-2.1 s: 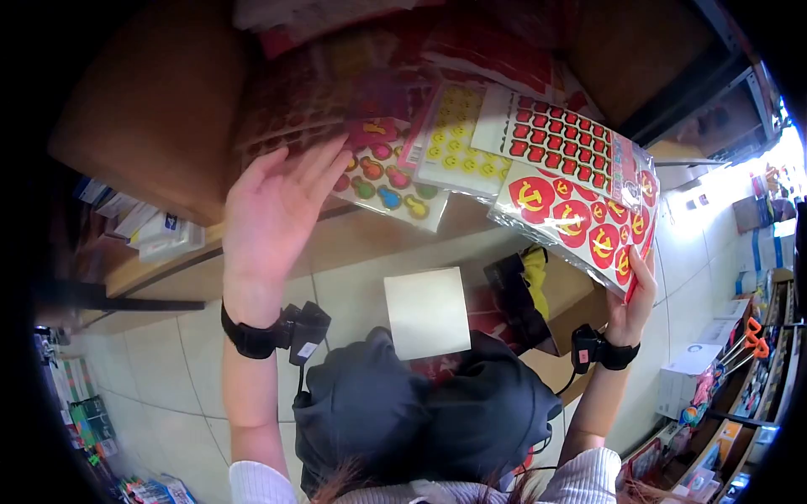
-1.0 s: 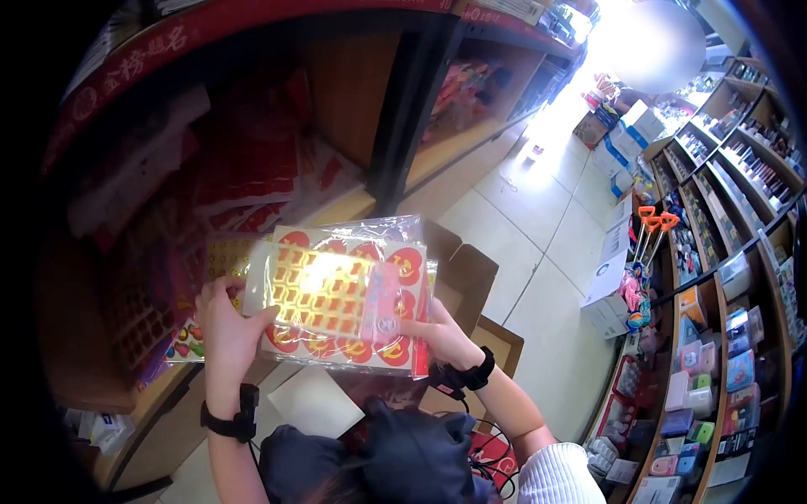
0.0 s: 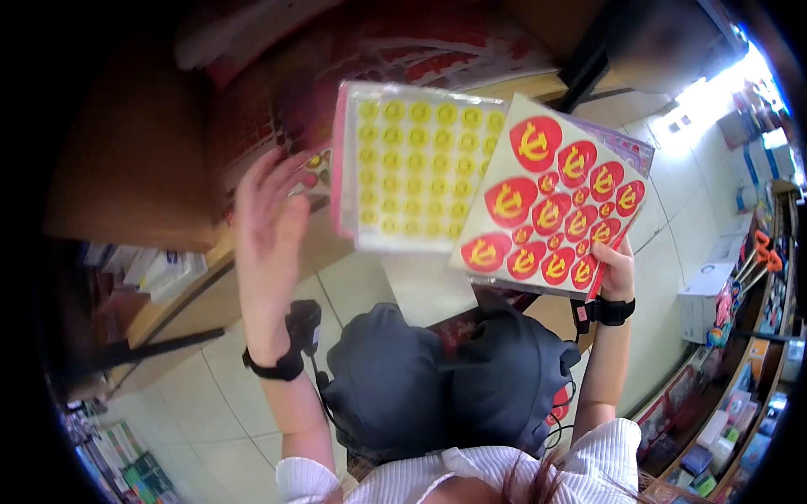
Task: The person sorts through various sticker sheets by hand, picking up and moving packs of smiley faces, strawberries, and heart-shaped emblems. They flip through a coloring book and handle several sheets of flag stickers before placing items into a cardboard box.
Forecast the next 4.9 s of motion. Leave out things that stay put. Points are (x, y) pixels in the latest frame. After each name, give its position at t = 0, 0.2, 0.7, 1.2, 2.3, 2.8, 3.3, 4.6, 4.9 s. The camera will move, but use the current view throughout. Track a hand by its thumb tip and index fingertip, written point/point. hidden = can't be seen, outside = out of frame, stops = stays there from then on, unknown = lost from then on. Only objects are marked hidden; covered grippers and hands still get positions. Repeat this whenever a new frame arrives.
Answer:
red heart emblem sticker pack: (552, 208) (531, 249) (501, 271) (456, 258) (582, 322) (561, 320) stops
yellow smiley sticker pack: (422, 170) (389, 267) (416, 282) (388, 296) (417, 269) (438, 294) (439, 298) (592, 311) (582, 305)
purple rose sticker pack: (624, 147) (569, 166) (529, 216) (454, 198) hidden (430, 231) (435, 226) (416, 257) (411, 258)
pink coloring book: (343, 164) (332, 302) (378, 302) (361, 320) (372, 332) (461, 262) stops
green cartoon sticker pack: hidden (352, 192) (392, 246) hidden hidden hidden hidden (485, 242) (485, 242)
left hand: (308, 191)/(279, 145) (358, 250)/(351, 194) (404, 275)/(404, 254) (361, 283)/(356, 272) (392, 295)/(375, 251) (405, 306)/(398, 265) (392, 266)/(381, 260) (371, 265)/(360, 253) (360, 271)/(348, 256)
right hand: (594, 243)/(592, 206) (579, 259)/(574, 214) (544, 278)/(548, 258) (513, 237)/(515, 229) (599, 331)/(617, 328) (506, 313)/(494, 306) (502, 283)/(493, 290) (571, 332)/(574, 348) (527, 279)/(537, 277)

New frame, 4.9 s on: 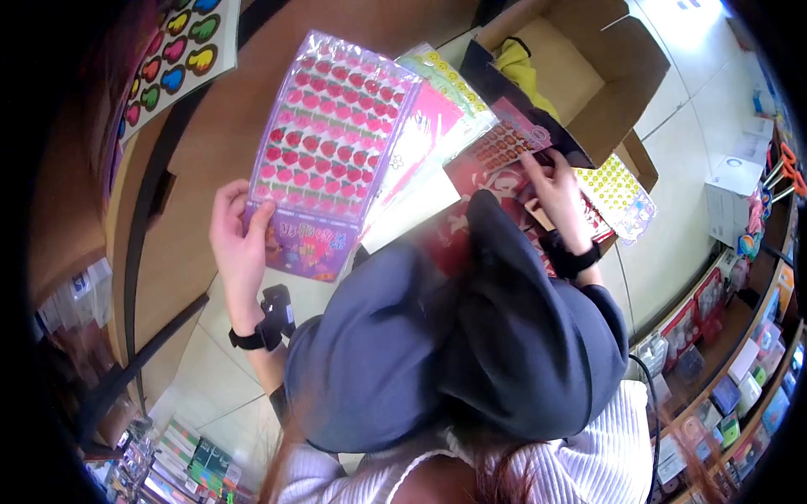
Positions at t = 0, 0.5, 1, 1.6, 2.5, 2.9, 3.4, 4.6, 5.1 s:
purple rose sticker pack: (330, 154) (315, 144) (293, 138) (362, 143) (170, 82) outside (206, 27) (119, 272) (131, 242)
second purple rose sticker pack: (330, 156) (314, 148) (296, 143) (349, 154) (129, 140) (102, 178) (158, 65) (123, 266) (132, 241)
small orange flower sticker sheet: (507, 142) (624, 208) (571, 198) (547, 231) stops
left hand: (266, 195)/(248, 181) (245, 208)/(230, 184) (239, 214)/(221, 194) (264, 198)/(248, 176) (149, 240)/(150, 203) (118, 223)/(139, 189) (171, 200)/(191, 157) (181, 308)/(165, 285) (179, 300)/(168, 270)
right hand: (528, 155)/(541, 151) (644, 222)/(654, 207) (596, 225)/(598, 246) (574, 66)/(476, 46) (352, 167)/(324, 90) (365, 7)/outside (333, 125)/(316, 46) (135, 27)/(121, 39) unknown

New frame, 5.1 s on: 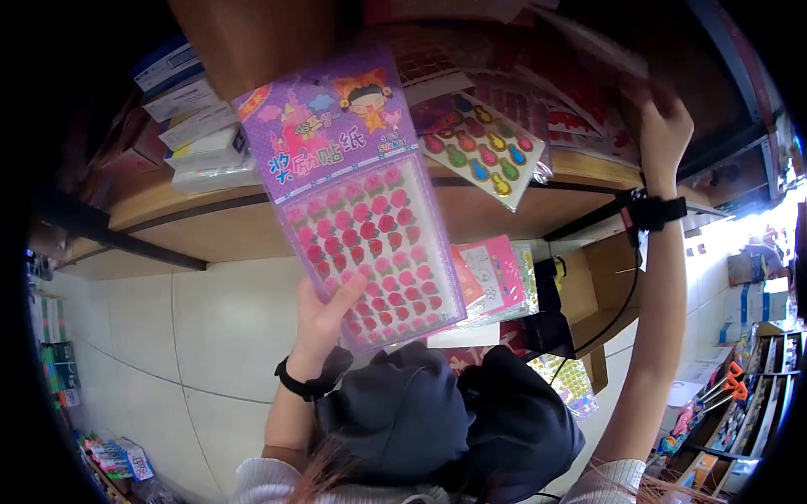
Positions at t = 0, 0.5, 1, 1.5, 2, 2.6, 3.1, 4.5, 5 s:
purple rose sticker pack: (353, 202) (392, 216) (376, 226) (379, 216) (405, 189) (424, 174) (447, 157) (483, 250) (519, 226)
second purple rose sticker pack: (353, 202) (391, 216) (374, 226) (377, 217) (400, 190) (416, 174) (432, 159) (480, 250) (502, 220)
third purple rose sticker pack: (504, 107) (504, 107) (504, 107) (504, 107) (525, 124) (559, 126) (683, 152) (495, 247) (519, 226)
gold-edged rose sticker sheet: (593, 44) (533, 156) (570, 92) hidden hidden hidden hidden hidden hidden
left hand: (358, 277)/(352, 248) (381, 269)/(374, 239) (367, 280)/(362, 252) (373, 278)/(369, 252) (388, 244)/(377, 207) (377, 185)/(382, 164) (423, 189)/(420, 165) (461, 284)/(446, 245) (467, 289)/(465, 255)
right hand: (636, 82)/(635, 74) (617, 128)/(617, 127) (595, 126)/(595, 112) (535, 175)/(560, 132) (505, 145)/(533, 153) (568, 146)/(564, 149) (672, 222)/(677, 208) (503, 284)/(521, 251) (532, 302)/(534, 284)

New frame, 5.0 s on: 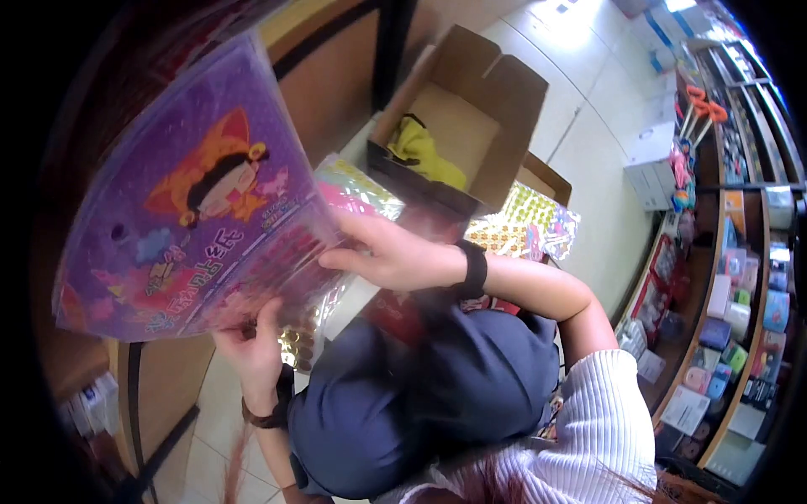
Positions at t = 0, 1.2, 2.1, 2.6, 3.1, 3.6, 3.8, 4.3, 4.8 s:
purple rose sticker pack: (214, 220) (481, 79) (475, 112) stops
second purple rose sticker pack: (214, 220) (480, 79) hidden hidden hidden hidden hidden hidden hidden
third purple rose sticker pack: (214, 220) (480, 79) (475, 112) stops
multicolour thumbs-up sticker sheet: (132, 173) (132, 173) (160, 163) (345, 167) (373, 177) (342, 207) (265, 249) (248, 259) (269, 250)
gold-edged red apple sticker sheet: (303, 334) (303, 334) (303, 334) (297, 302) (287, 293) (313, 296) (302, 285) stops
left hand: (270, 299)/(234, 278) (229, 285)/(231, 269) (211, 337)/(205, 317) (278, 330)/(241, 303) (256, 315)/(241, 303) (315, 292)/(300, 267) (282, 264)/(281, 256) (263, 273)/(251, 259) (266, 271)/(256, 255)
right hand: (327, 258)/(313, 233) (469, 108)/(464, 110) (224, 141)/(228, 139) (427, 189)/(420, 161) (445, 202)/(435, 174) (391, 236)/(375, 210) (387, 264)/(375, 261) (546, 243)/(543, 248) (560, 241)/(564, 246)

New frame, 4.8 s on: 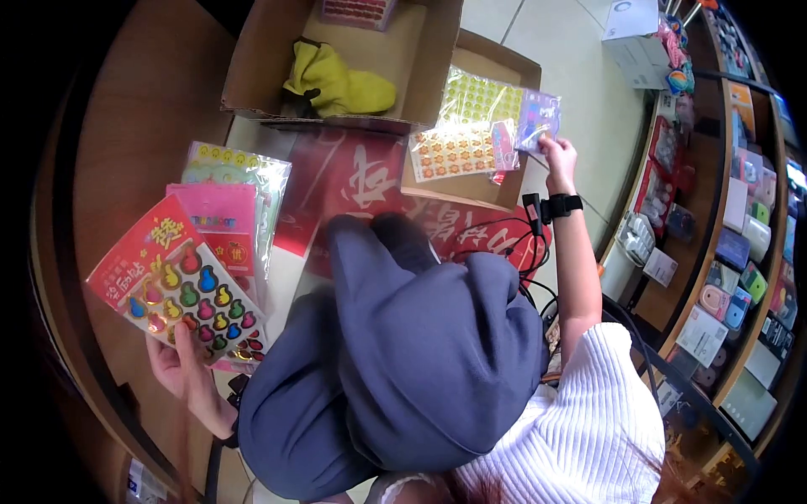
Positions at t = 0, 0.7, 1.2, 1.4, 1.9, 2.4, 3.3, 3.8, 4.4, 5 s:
red heart emblem sticker pack: (497, 175) (497, 175) (497, 175) (504, 163) (526, 124) (556, 71) (160, 432) (185, 346) (217, 394) (134, 294)
yellow smiley sticker pack: (498, 107) (569, 85) (488, 119) (479, 109) (480, 97) (466, 92) (466, 92) (466, 92) (466, 92) hidden
small orange flower sticker sheet: (462, 151) (534, 117) (470, 168) (470, 162) (440, 159) stops
multicolour thumbs-up sticker sheet: (179, 283) (173, 280) (163, 284) (143, 298) (143, 302) (145, 295) (243, 374) (252, 350) (250, 310) (252, 252)
left hand: (176, 321)/(164, 305) (173, 318)/(157, 302) (167, 329)/(153, 313) (144, 344)/(133, 328) (146, 347)/(135, 332) (143, 341)/(134, 326) (175, 376)/(152, 353) (194, 343)/(160, 331) (224, 364)/(184, 334) (177, 341)/(154, 313)
right hand: (537, 135)/(543, 139) (582, 106)/(581, 102) (536, 148)/(527, 130) (520, 119)/(511, 107) (492, 112)/(491, 100) (611, 67)/(600, 50) (96, 358)/(84, 372) unknown

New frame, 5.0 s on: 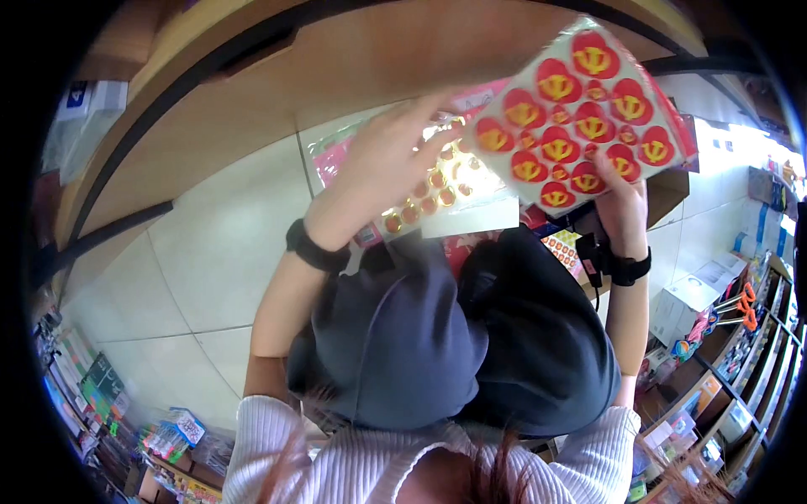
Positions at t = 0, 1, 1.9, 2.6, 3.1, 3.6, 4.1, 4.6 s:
red heart emblem sticker pack: (577, 123) (617, 189) (648, 209) (539, 182) (477, 163) (469, 158) (438, 141) (439, 143)
multicolour thumbs-up sticker sheet: (536, 189) (548, 214) (600, 196) (554, 217) (498, 241) (490, 248) (465, 226) (465, 228)
gold-edged red apple sticker sheet: (435, 183) (463, 193) (437, 165) (427, 185) (398, 199) (391, 193) (367, 190) (374, 193)
pink coloring book: (422, 145) (496, 152) (475, 194) (443, 226) (548, 203) (545, 208) (507, 198) (510, 202)
second yellow smiley sticker pack: (539, 125) (539, 125) (539, 125) (541, 118) (543, 113) (590, 141) (680, 295) (584, 250)
green cartoon sticker pack: (499, 124) (499, 124) (499, 124) (500, 97) (515, 111) (528, 126) (497, 108) (502, 108)
left hand: (461, 140)/(463, 101) (443, 193)/(440, 141) (425, 164)/(423, 107) (436, 160)/(432, 118) (444, 159)/(432, 90) (437, 156)/(413, 101) (408, 141)/(392, 126) (418, 142)/(401, 126)
right hand: (602, 155)/(601, 132) (638, 213)/(633, 197) (663, 231)/(660, 217) (558, 188)/(558, 174) (566, 146)/(561, 114) (617, 151)/(611, 146) (637, 325)/(643, 321) (546, 280)/(540, 273)

